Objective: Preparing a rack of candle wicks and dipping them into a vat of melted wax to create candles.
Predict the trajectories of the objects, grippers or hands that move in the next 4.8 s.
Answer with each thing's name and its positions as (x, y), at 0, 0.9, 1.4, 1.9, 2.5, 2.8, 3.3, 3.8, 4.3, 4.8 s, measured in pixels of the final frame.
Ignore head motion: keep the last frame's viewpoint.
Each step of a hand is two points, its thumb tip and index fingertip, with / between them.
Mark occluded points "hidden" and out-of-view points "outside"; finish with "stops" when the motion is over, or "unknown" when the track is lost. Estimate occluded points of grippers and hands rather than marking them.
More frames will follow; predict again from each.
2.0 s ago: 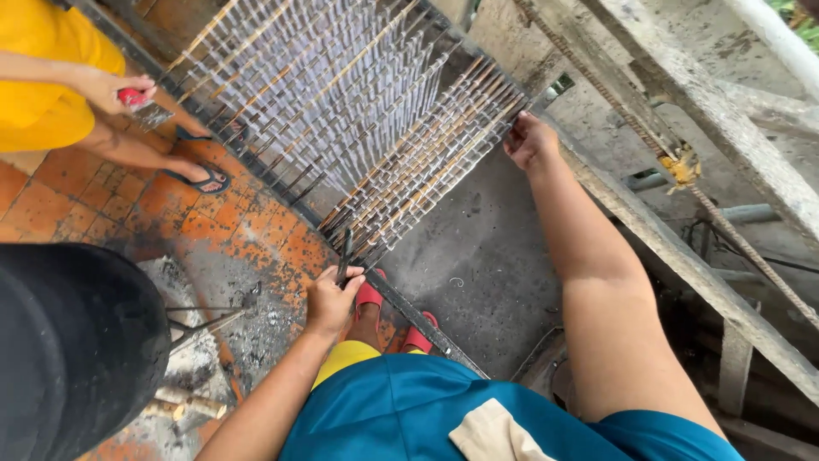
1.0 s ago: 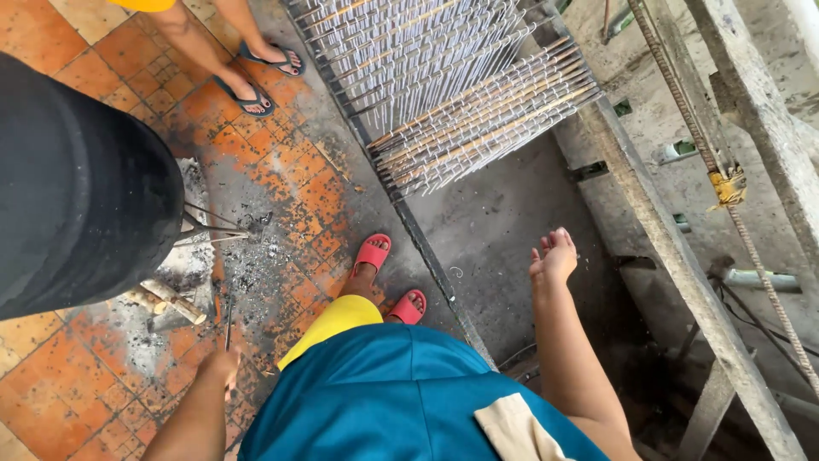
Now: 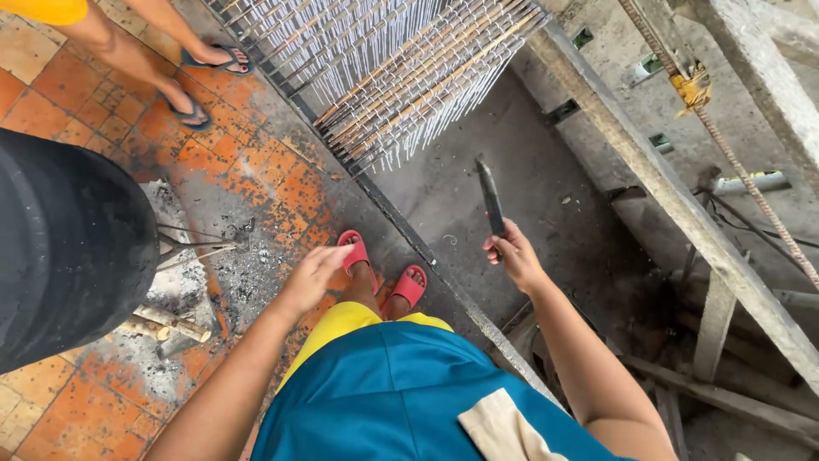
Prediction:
knife with dark handle: (490, 202) (428, 179) (420, 178) (429, 184) (420, 175) (418, 170) (418, 177) (416, 168) (465, 204) (347, 242)
left hand: (341, 253)/(355, 246) (245, 368)/(247, 387) (228, 378)/(228, 394) (237, 367)/(233, 382) (234, 375)/(228, 382) (231, 377)/(226, 383) (228, 374)/(226, 380) (228, 380)/(225, 386) (260, 400)/(256, 405) (211, 446)/(214, 436)
right hand: (492, 233)/(487, 223) (444, 203)/(437, 191) (439, 199)/(431, 187) (445, 206)/(441, 196) (431, 194)/(429, 182) (428, 188)/(426, 179) (429, 196)/(427, 188) (435, 185)/(424, 175) (481, 214)/(477, 213) (363, 275)/(363, 272)

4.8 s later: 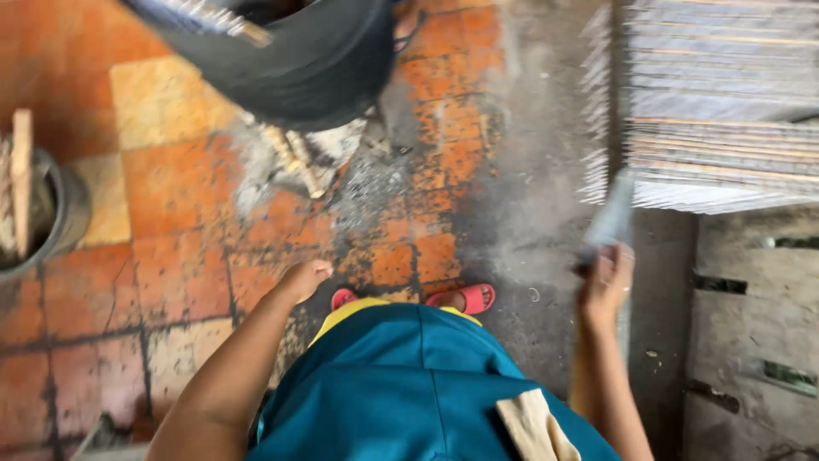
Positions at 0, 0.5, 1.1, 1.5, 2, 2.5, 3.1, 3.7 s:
knife with dark handle: (610, 220) (218, 262) (114, 159) (27, 2) outside outside outside outside
wooden rod with hanging wicks: (205, 13) (205, 13) (205, 13) (205, 13) (205, 9) outside outside outside
left hand: (331, 270)/(330, 266) (211, 322)/(186, 275) (115, 171)/(128, 171) (33, 23)/(40, 30) outside outside outside outside
right hand: (597, 253)/(594, 252) (208, 291)/(217, 280) (90, 176)/(111, 165) (136, 98)/(128, 53) (118, 26)/outside (142, 36)/outside (151, 41)/outside (149, 43)/outside

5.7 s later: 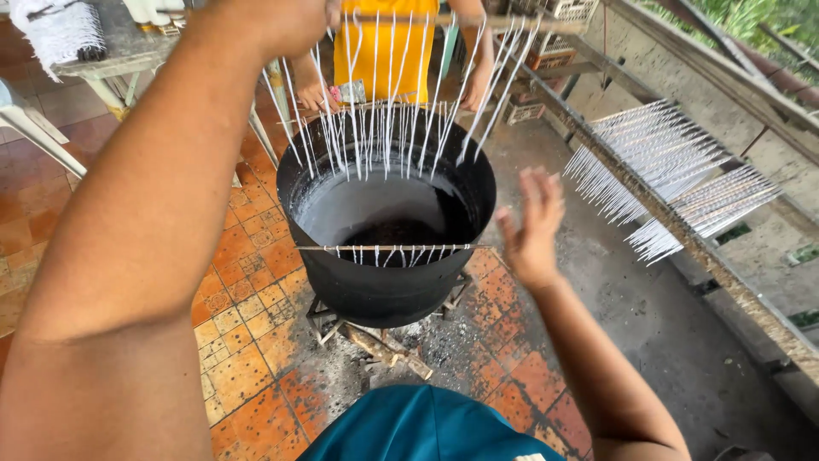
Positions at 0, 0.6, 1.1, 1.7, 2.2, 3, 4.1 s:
knife with dark handle: hidden (415, 260) (384, 335) (429, 437) (401, 418) (353, 410) (417, 339)
wooden rod with hanging wicks: hidden (439, 281) (406, 354) (344, 327) (340, 330) (335, 344) (330, 371)
right hand: (497, 212)/(521, 175) (598, 293)/(582, 268) (546, 361)/(542, 349) (508, 363)/(493, 340) (496, 367)/(487, 346) (506, 374)/(501, 357) (511, 396)/(507, 377)

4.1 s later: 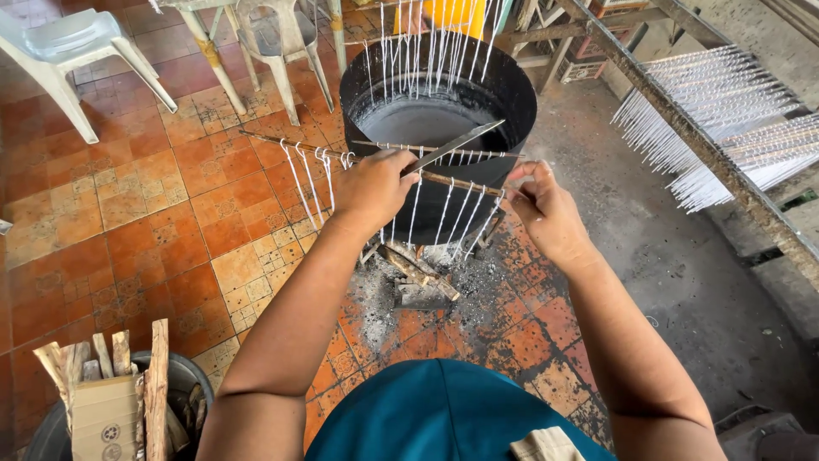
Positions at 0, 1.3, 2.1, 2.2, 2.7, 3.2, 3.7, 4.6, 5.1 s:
knife with dark handle: (448, 147) (465, 147) (463, 150) (476, 159) (485, 185) (385, 143) (428, 161) (374, 157) (394, 220)
wooden rod with hanging wicks: (381, 164) (394, 172) (383, 157) (385, 159) (378, 156) (375, 156) (374, 166) (379, 150) (387, 135)
left hand: (415, 177)/(416, 162) (433, 179)/(424, 173) (435, 189)/(448, 164) (447, 201)/(460, 179) (462, 215)/(477, 182) (382, 196)/(391, 171) (405, 201)/(417, 164) (368, 204)/(370, 192) (377, 261)/(375, 252)
right hand: (517, 199)/(515, 183) (511, 208)/(512, 189) (526, 198)/(523, 186) (525, 198)/(522, 185) (522, 194)/(520, 179) (528, 193)/(526, 180) (525, 198)/(524, 183) (533, 188)/(531, 172) (542, 177)/(543, 162)

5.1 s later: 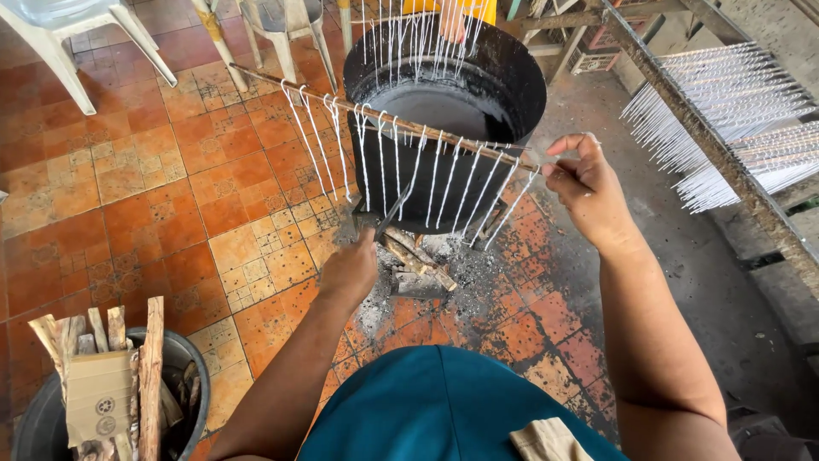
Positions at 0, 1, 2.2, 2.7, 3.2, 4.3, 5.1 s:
knife with dark handle: (394, 209) (387, 162) (362, 147) (365, 147) (382, 144) (345, 160) (380, 131)
wooden rod with hanging wicks: (390, 120) (403, 130) (408, 128) (416, 123) (430, 117) (454, 121) (441, 152)
left hand: (374, 250)/(373, 241) (365, 209)/(363, 191) (346, 194)/(343, 179) (354, 193)/(353, 179) (361, 189)/(362, 176) (327, 197)/(330, 188) (401, 146)/(374, 151)
right hand: (549, 172)/(551, 156) (552, 186)/(552, 170) (560, 185)/(561, 170) (569, 186)/(573, 170) (585, 183)/(592, 167) (604, 185)/(613, 179) (597, 207)/(603, 195)

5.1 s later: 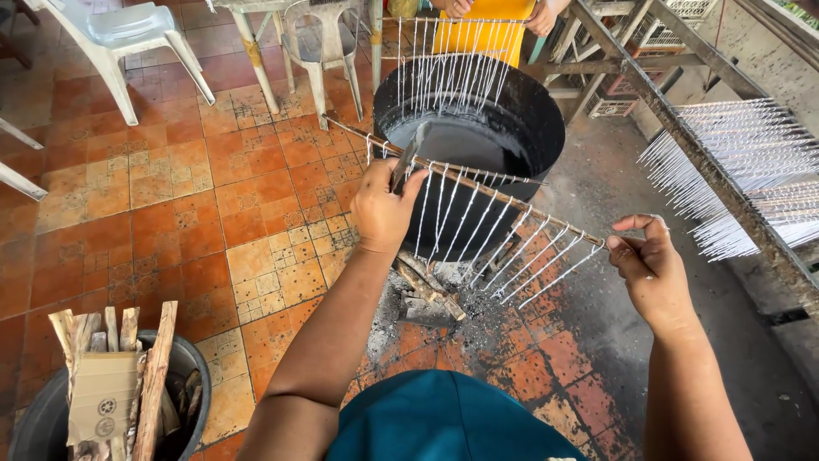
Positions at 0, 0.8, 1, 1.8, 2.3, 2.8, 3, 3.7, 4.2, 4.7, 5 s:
knife with dark handle: (408, 158) (390, 161) (390, 159) (384, 169) (399, 190) (416, 204) (407, 235) (346, 166) (419, 167) (408, 170) (403, 165)
wooden rod with hanging wicks: (463, 181) (470, 173) (468, 176) (469, 188) (480, 173) (485, 175) (491, 175) (504, 187) (479, 200) (472, 208) (463, 213)
left hand: (426, 173)/(400, 175) (407, 172)/(404, 172) (407, 165)/(405, 162) (401, 165)/(398, 159) (381, 225)/(381, 218) (392, 235)/(391, 235) (381, 263)/(387, 257) (355, 209)/(355, 193) (426, 187)/(424, 183) (410, 189)/(410, 193) (394, 188)/(394, 198)
right hand: (612, 244)/(619, 233) (623, 244)/(632, 235) (622, 245)/(630, 236) (614, 246)/(624, 239) (625, 246)/(634, 238) (633, 248)/(643, 239) (643, 247)/(653, 239) (646, 259)/(655, 251) (626, 273)/(635, 263) (617, 279)/(624, 270) (605, 284)/(611, 275)

